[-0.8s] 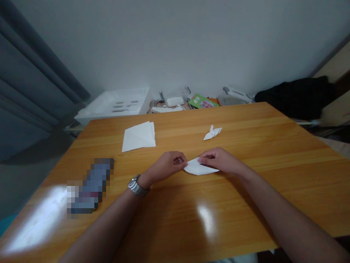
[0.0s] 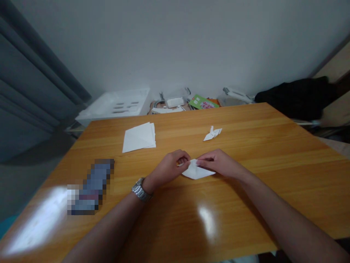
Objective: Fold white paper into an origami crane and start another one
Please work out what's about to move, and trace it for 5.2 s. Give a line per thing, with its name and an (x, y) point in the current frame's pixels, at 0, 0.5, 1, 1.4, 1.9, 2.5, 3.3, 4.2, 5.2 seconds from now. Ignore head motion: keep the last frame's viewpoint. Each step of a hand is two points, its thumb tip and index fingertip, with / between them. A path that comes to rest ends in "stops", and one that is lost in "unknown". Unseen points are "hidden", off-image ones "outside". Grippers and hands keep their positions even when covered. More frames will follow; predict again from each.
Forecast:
partly folded white paper: (197, 170) (194, 171) (192, 167) (194, 167) (189, 152) (192, 157) (193, 161) (191, 157) (191, 156)
left hand: (191, 163)/(191, 162) (190, 160)/(190, 162) (189, 159)/(189, 161) (190, 162)/(189, 162) (188, 154)/(181, 155) (187, 153)/(180, 143) (189, 158)/(190, 155) (185, 156)/(189, 152) (188, 157)/(187, 151)
right hand: (197, 163)/(195, 167) (197, 163)/(197, 168) (202, 160)/(198, 162) (203, 151)/(199, 155) (193, 160)/(192, 150) (198, 157)/(192, 151) (196, 156)/(192, 156) (197, 154)/(192, 150) (197, 153)/(195, 149)

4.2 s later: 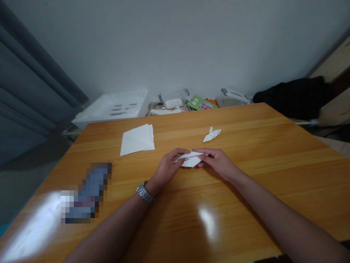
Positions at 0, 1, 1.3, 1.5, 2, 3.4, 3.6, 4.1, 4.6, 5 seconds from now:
partly folded white paper: (191, 159) (191, 158) (191, 162) (191, 163) (191, 162) (190, 166) (190, 167) (189, 170) (187, 168) (187, 171)
left hand: (185, 158)/(189, 154) (188, 159)/(187, 152) (189, 158)/(189, 157) (189, 157)/(188, 159) (190, 157)/(189, 159) (192, 159)/(190, 161) stops
right hand: (197, 156)/(192, 151) (197, 155)/(194, 150) (195, 157)/(193, 155) (196, 157)/(194, 152) (197, 154)/(197, 154) (196, 155)/(197, 157) (195, 156)/(196, 159) (195, 156)/(195, 161) (195, 157)/(192, 159) (194, 158)/(194, 161)

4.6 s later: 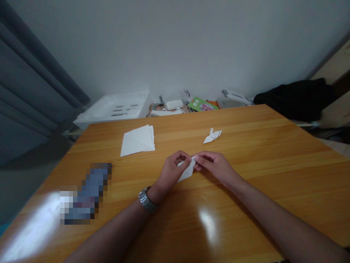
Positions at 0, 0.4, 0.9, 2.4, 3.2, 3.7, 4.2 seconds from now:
partly folded white paper: (188, 169) (187, 173) (187, 174) (189, 160) (192, 157) (194, 160) (190, 162)
left hand: (192, 159)/(190, 161) (193, 158)/(191, 161) (194, 160)/(190, 162) (190, 159)/(187, 155) (185, 157)/(185, 153) (188, 166)/(191, 160) (189, 166)/(190, 162)
right hand: (195, 158)/(193, 160) (195, 160)/(194, 163) (195, 160)/(194, 163) (200, 152)/(200, 156) (202, 152)/(203, 157) (202, 154)/(199, 152) (193, 170)/(189, 155)

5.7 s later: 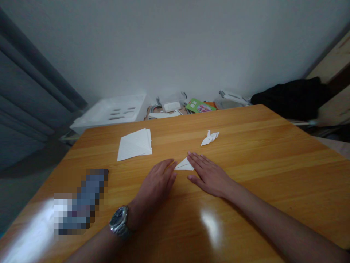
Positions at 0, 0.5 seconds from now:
left hand: (175, 174)/(178, 164) (189, 184)/(192, 169)

